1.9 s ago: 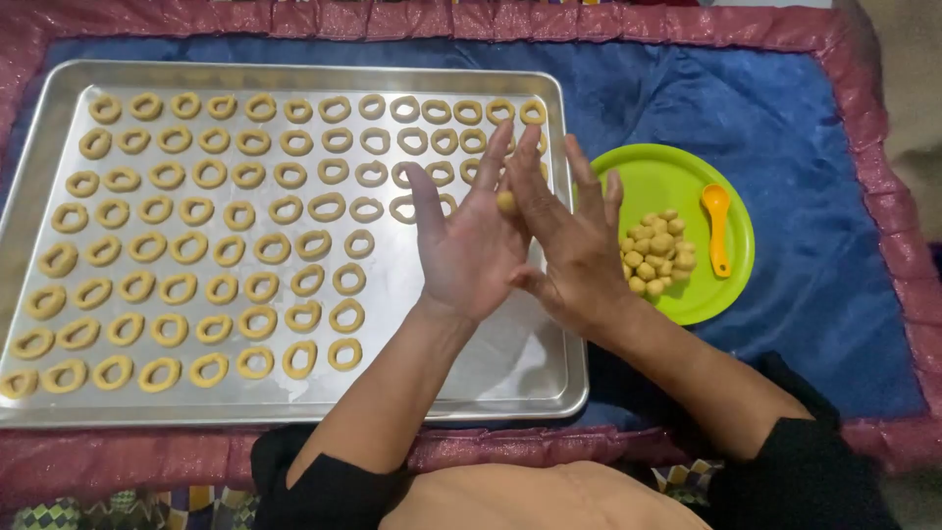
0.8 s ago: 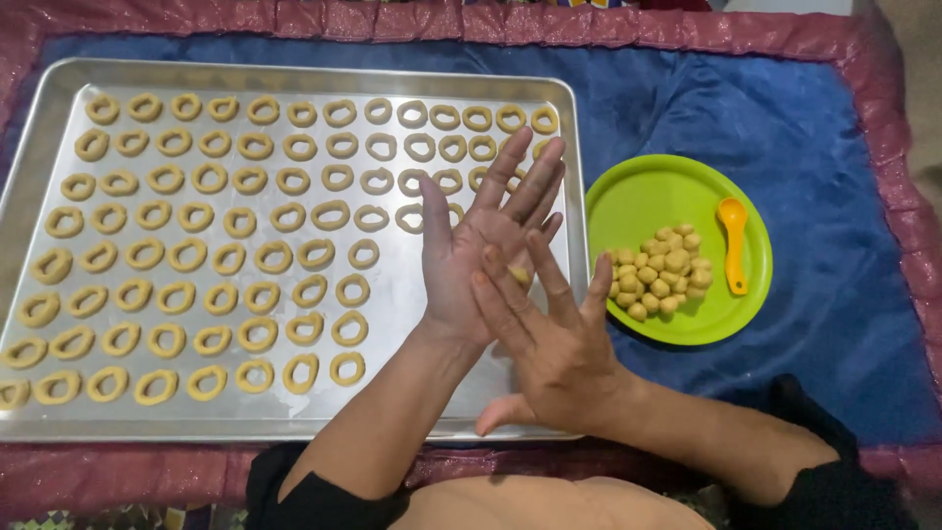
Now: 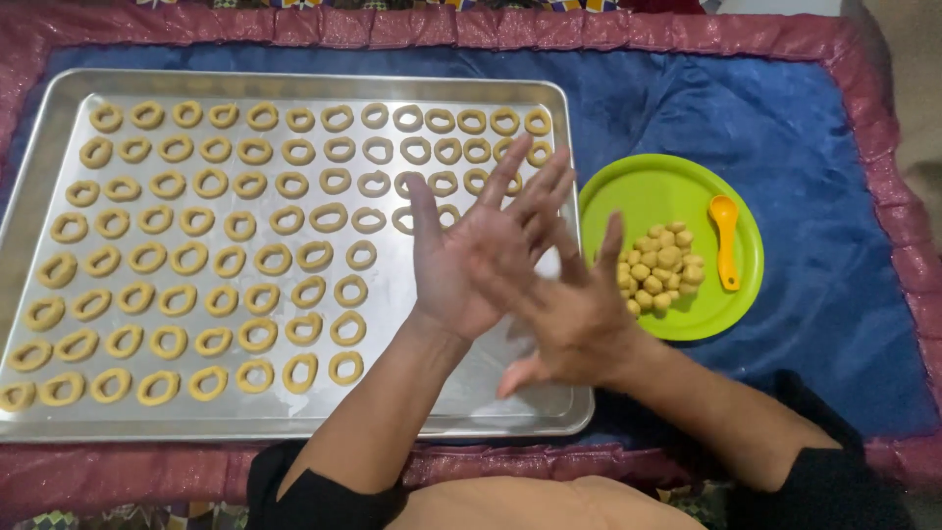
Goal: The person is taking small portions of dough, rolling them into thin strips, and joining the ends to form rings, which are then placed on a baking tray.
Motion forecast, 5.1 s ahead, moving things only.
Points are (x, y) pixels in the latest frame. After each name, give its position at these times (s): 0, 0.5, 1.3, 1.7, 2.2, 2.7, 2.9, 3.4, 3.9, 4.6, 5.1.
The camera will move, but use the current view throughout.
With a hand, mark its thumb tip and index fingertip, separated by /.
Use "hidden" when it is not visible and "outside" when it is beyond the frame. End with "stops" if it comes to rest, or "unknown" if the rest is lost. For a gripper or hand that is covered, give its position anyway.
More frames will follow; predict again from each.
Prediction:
small yellow dough piece: (506, 254) (504, 244) (526, 260) (503, 257) (511, 263) (491, 270) (477, 264) (489, 272) hidden hidden (532, 248)
left hand: (409, 174)/(530, 134) (421, 178)/(549, 149) (424, 177)/(561, 151) (421, 175)/(548, 153) (431, 175)/(569, 161) (425, 177)/(558, 159) (418, 176)/(550, 153) (431, 178)/(558, 159) (423, 175)/(555, 155) (427, 174)/(557, 155) (468, 191)/(576, 176)
right hand: (496, 400)/(472, 266) (502, 348)/(506, 209) (526, 327)/(528, 180) (503, 355)/(496, 220) (508, 355)/(507, 209) (511, 380)/(485, 251) (501, 370)/(473, 252) (510, 371)/(480, 245) (503, 386)/(468, 269) (506, 392)/(465, 281) (523, 253)/(532, 220)

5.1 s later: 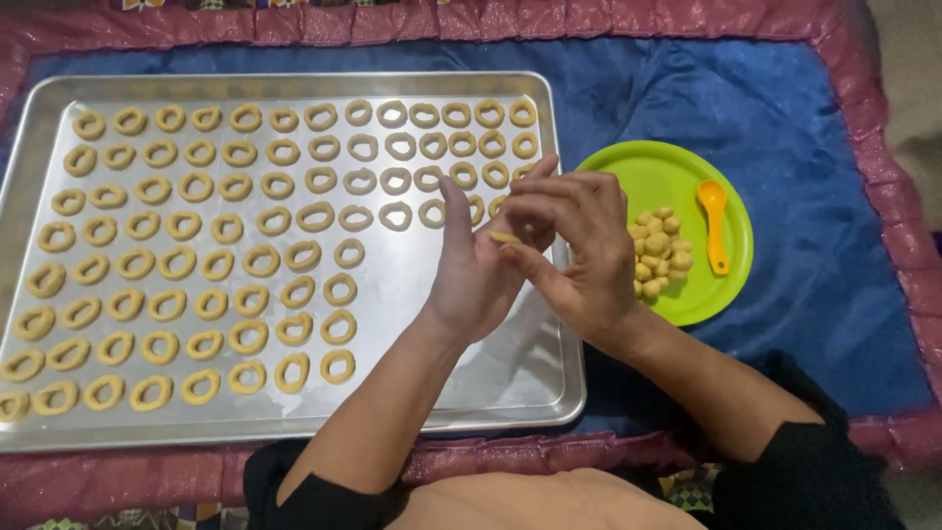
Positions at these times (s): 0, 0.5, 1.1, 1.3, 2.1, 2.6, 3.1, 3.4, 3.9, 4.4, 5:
small yellow dough piece: (505, 237) (540, 187) (542, 190) (546, 199) (545, 213) (535, 221) (533, 218) (534, 217) stops
small yellow dough piece: hidden hidden hidden hidden hidden hidden hidden hidden hidden (480, 250) (462, 263)
left hand: (445, 183)/(555, 164) (532, 197)/(539, 197) (507, 186)/(497, 167) (520, 197)/(515, 176) (529, 207)/(530, 187) (502, 216)/(509, 196) (502, 222)/(515, 214) (502, 226)/(513, 216) (507, 211)/(524, 195) (406, 179)/(495, 121) (382, 186)/(479, 115)
right hand: (500, 243)/(509, 210) (559, 194)/(548, 158) (573, 185)/(559, 163) (562, 179)/(555, 158) (537, 197)/(541, 182) (534, 209)/(536, 204) (536, 201)/(538, 196) (542, 196)/(541, 193) (594, 253)/(595, 242) (479, 324)/(475, 258) (457, 400)/(458, 273)

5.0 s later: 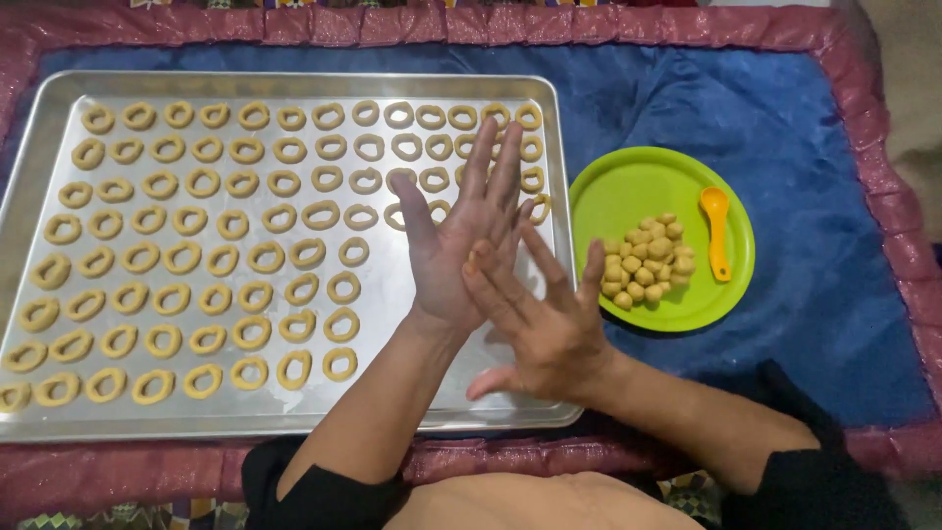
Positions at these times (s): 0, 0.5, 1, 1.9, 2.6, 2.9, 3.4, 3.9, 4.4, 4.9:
small yellow dough piece: (473, 261) (484, 256) hidden hidden hidden (515, 264) hidden hidden hidden hidden
left hand: (395, 182)/(492, 115) (447, 171)/(531, 147) (408, 177)/(532, 144) (409, 183)/(518, 146) (404, 172)/(521, 139) (419, 174)/(554, 149) (410, 174)/(530, 146) (417, 172)/(539, 151) stops
right hand: (464, 398)/(468, 271) (519, 346)/(495, 206) (474, 364)/(475, 231) (471, 403)/(453, 278) (480, 403)/(450, 287) (531, 313)/(526, 162) (482, 386)/(452, 272) (492, 389)/(456, 269) (488, 389)/(451, 268) (477, 412)/(439, 294)

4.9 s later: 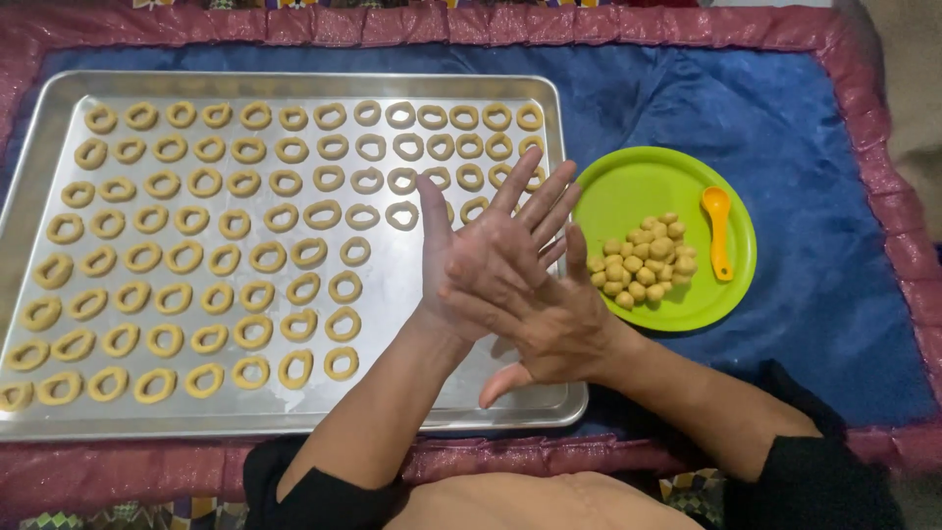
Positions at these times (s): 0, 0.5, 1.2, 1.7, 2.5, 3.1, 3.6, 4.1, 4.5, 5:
small yellow dough piece: hidden (514, 274) (516, 262) (491, 249) (491, 254) hidden hidden (530, 275) (531, 224) (542, 205)
left hand: (420, 172)/(538, 149) (426, 173)/(569, 160) (424, 176)/(565, 159) (423, 173)/(559, 152) (424, 178)/(535, 143) (417, 167)/(541, 149) (417, 169)/(541, 150) (468, 179)/(563, 170) (529, 194)/(536, 187) (504, 181)/(494, 170)
right hand: (479, 412)/(440, 293) (511, 323)/(512, 176) (519, 341)/(504, 180) (509, 359)/(483, 212) (483, 369)/(487, 215) (484, 393)/(453, 267) (477, 398)/(449, 274) (516, 246)/(515, 239) (554, 223)/(554, 179) (576, 192)/(566, 172)

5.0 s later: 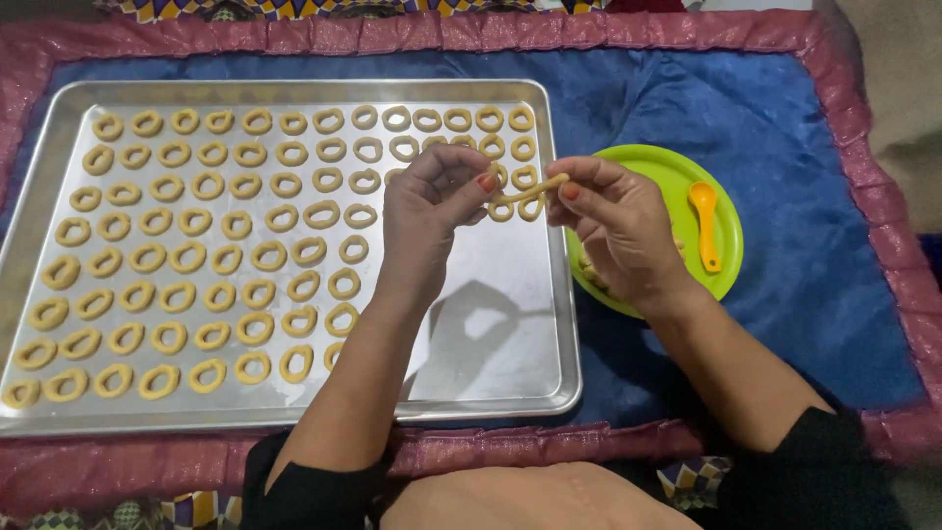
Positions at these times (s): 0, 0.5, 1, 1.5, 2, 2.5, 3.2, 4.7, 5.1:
small yellow dough piece: (527, 193) (455, 219) (392, 250) (391, 253) (391, 250) stops
small yellow dough piece: hidden hidden hidden hidden hidden (597, 223) hidden (481, 249) (501, 253)
left hand: (493, 175)/(484, 165) (436, 209)/(437, 190) (385, 249)/(387, 230) (376, 248)/(374, 234) (435, 202)/(423, 173) (537, 206)/(559, 184) (398, 195)/(505, 139) (396, 188)/(506, 146) (402, 183)/(532, 149)
right hand: (562, 185)/(553, 167) (458, 197)/(462, 180) (397, 233)/(399, 222) (395, 241)/(394, 231) (592, 245)/(585, 236) (591, 231)/(601, 209) (487, 374)/(476, 253) (483, 346)/(478, 227) (511, 311)/(515, 176)

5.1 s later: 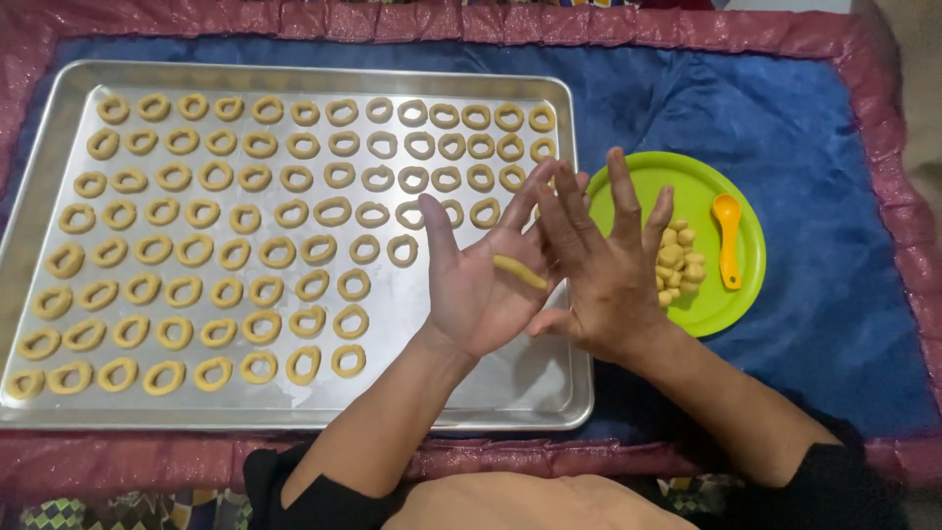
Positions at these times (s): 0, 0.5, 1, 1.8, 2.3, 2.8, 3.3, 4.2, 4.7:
small yellow dough piece: (520, 271) (521, 275) (522, 279) (511, 275) (505, 273) (497, 279) (500, 273) hidden hidden
left hand: (421, 194)/(556, 161) (417, 193)/(531, 157) (427, 194)/(569, 166) (430, 189)/(548, 168) (432, 192)/(547, 174) (434, 190)/(558, 173) (420, 191)/(547, 165) stops
right hand: (529, 333)/(538, 191) (480, 409)/(468, 292) (527, 342)/(529, 201) (496, 409)/(474, 287) (496, 366)/(497, 228) (498, 390)/(487, 258) (493, 365)/(491, 236) (487, 383)/(478, 253) (479, 417)/(462, 293)

